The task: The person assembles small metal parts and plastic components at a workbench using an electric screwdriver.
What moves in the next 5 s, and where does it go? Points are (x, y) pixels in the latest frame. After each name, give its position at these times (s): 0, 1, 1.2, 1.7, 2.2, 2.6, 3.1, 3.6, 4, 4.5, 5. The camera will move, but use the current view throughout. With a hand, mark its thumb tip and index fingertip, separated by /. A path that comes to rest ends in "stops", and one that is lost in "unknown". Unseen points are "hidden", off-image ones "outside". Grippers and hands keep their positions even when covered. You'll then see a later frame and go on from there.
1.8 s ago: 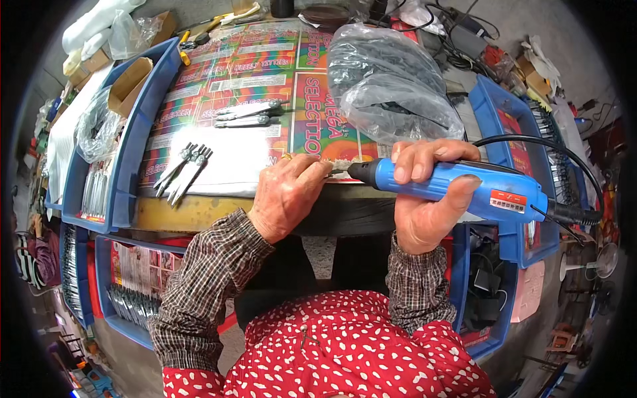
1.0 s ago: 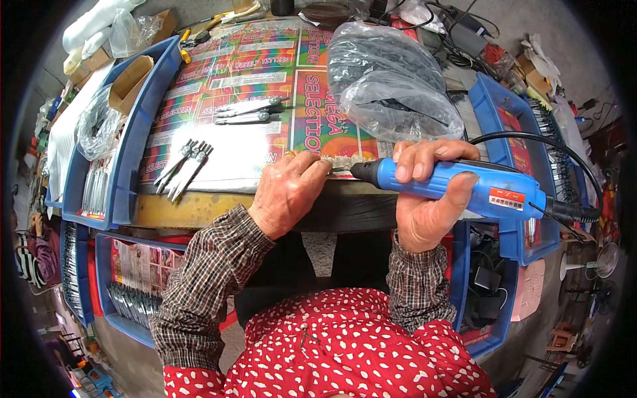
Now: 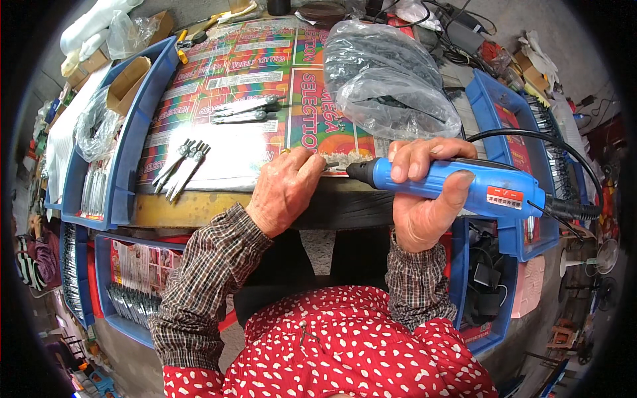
blue electric screwdriver: (460, 191) (462, 208) (462, 223) (443, 247) (422, 259) (414, 261) (395, 257) (397, 245) (389, 260) (369, 255) (366, 243)
metal rod with black plastic head: (322, 167) (316, 168) (309, 187) (302, 230) (318, 234) (322, 229) stops
left hand: (312, 172)/(319, 162) (315, 176)/(313, 164) (312, 196)/(308, 185) (304, 237)/(306, 232) (320, 230)/(325, 238) (324, 230)/(328, 237) stops

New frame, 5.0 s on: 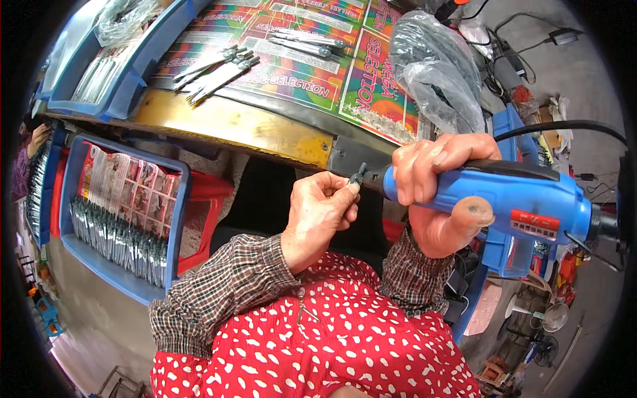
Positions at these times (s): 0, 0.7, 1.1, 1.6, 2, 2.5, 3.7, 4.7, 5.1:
blue electric screwdriver: (482, 195) (494, 214) (501, 206) (505, 197) (506, 196) (497, 174) (498, 177) (497, 183) (496, 186)
metal rod with black plastic head: (355, 182) (304, 154) (243, 84) hidden hidden hidden hidden hidden hidden
metal rod with black plastic head: (312, 39) (312, 39) (312, 39) (312, 39) (329, 51) (348, 55) (350, 148) (354, 144) (354, 145)
bunch of metal rods with black heads: (306, 48) (306, 48) (306, 48) (306, 48) (322, 60) (344, 77) (320, 73) stops
left hand: (358, 184)/(356, 191) (303, 161)/(303, 148) (233, 85)/(237, 78) (321, 42)/(327, 34) (330, 52)/(328, 46) (349, 60)/(353, 50) (342, 150)/(352, 142) (341, 147)/(364, 129) (342, 148)/(363, 134)
right hand: (493, 223)/(441, 151) (466, 225)/(472, 178) (479, 211)/(476, 172) (500, 202)/(476, 165) (494, 200)/(479, 165) (498, 169)/(476, 138) (525, 194)/(497, 149) (521, 207)/(493, 150) (521, 204)/(493, 152)

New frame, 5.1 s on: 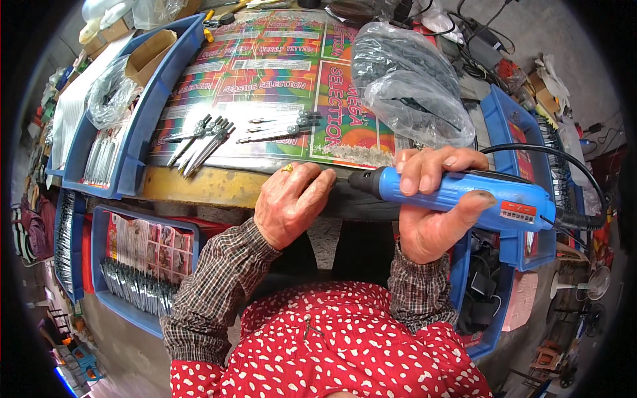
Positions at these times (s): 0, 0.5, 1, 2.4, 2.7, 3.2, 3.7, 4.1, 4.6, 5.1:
blue electric screwdriver: (460, 194) (464, 197) (464, 199) (468, 223) (461, 226) (459, 229) (457, 233) (452, 239) (448, 243) hidden
metal rod with black plastic head: (329, 182) (330, 183) (330, 184) (316, 210) (315, 223) (315, 225) (321, 230) (323, 232) (327, 226) (327, 223)
left hand: (321, 187)/(332, 171) (319, 187)/(329, 175) (320, 186)/(328, 171) (315, 213)/(317, 205) (321, 222)/(324, 218) (322, 223)/(322, 216) (326, 229)/(329, 222) (329, 226)/(333, 225) (336, 220)/(335, 226) (338, 219)/(336, 225)
right hand: (490, 207)/(454, 156) (496, 211)/(460, 159) (496, 213)/(460, 161) (507, 240)/(466, 188) (488, 247)/(459, 193) (489, 249)/(459, 196) (493, 261)/(453, 205) (477, 268)/(439, 208) (472, 281)/(436, 215) unknown

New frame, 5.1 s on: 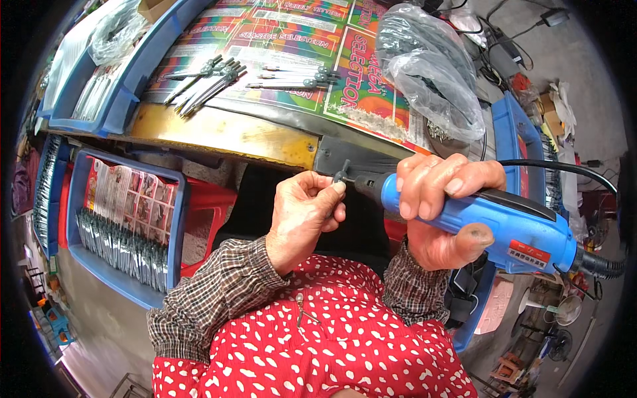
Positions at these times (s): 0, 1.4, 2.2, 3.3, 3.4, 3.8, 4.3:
blue electric screwdriver: hidden (458, 193) (469, 207) (501, 196) (499, 192) (499, 177) (483, 130)
metal rod with black plastic head: (337, 183) hidden (338, 181) (221, 103) (212, 97) stops
metal rod with black plastic head: (288, 88) (288, 88) (288, 88) (288, 88) (288, 88) (306, 89) (306, 94)

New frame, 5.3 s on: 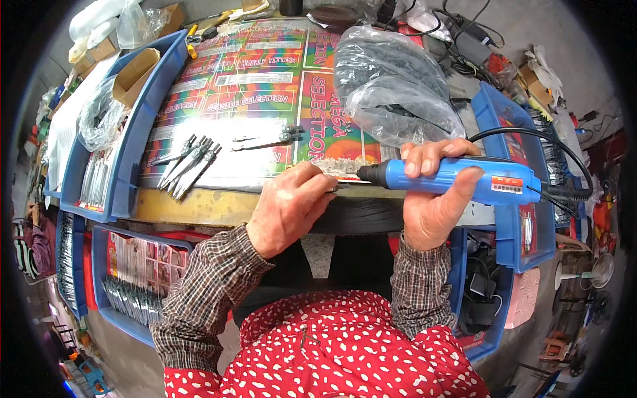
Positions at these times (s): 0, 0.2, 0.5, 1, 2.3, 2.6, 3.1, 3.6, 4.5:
blue electric screwdriver: (456, 178) (457, 187) (456, 193) (457, 195) (464, 203) (463, 203) (462, 202) (463, 202) (464, 210)
left hand: (326, 196)/(332, 182) (326, 202)/(332, 190) (324, 202)/(325, 197) (323, 203)/(324, 197) (317, 203)/(333, 187) (320, 202)/(331, 188) (319, 200)/(331, 188) (319, 202)/(330, 186) (317, 197)/(327, 182)
right hand: (479, 178)/(450, 147) (495, 191)/(456, 158) (504, 201)/(458, 164) (504, 209)/(458, 167) (506, 212)/(463, 174) (505, 211)/(462, 172) (502, 209)/(461, 172) (501, 207)/(461, 172) (497, 217)/(461, 180)

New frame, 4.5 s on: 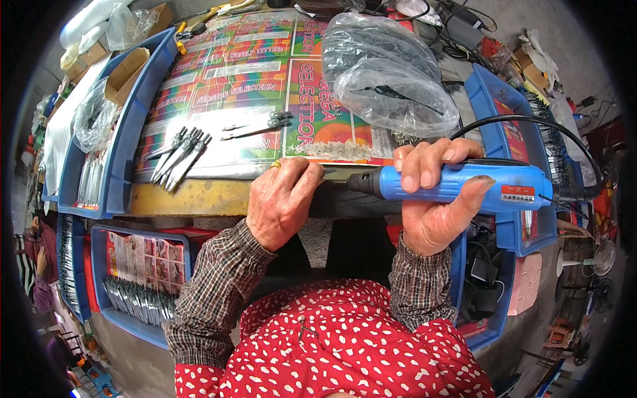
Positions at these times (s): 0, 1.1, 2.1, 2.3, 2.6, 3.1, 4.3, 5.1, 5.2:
blue electric screwdriver: (457, 185) (428, 233) (417, 239) (414, 238) (411, 236) (382, 228) (362, 227) (427, 235) (431, 230)
metal rod with black plastic head: (321, 174) (301, 220) (314, 219) (315, 219) (316, 216) (317, 216) (318, 215) (232, 184) (210, 163)
left hand: (308, 182)/(316, 166) (300, 225)/(303, 215) (317, 219)/(319, 225) (317, 220)/(320, 224) (318, 220)/(320, 224) (320, 221)/(323, 225) (320, 217)/(323, 224) (232, 188)/(229, 183) (208, 171)/(205, 167)
right hand: (493, 191)/(452, 155) (435, 268)/(418, 192) (433, 286)/(408, 208) (449, 291)/(401, 213) (445, 287)/(397, 209) (383, 292)/(348, 202) (364, 291)/(326, 194) (396, 278)/(400, 196) (400, 267)/(402, 193)

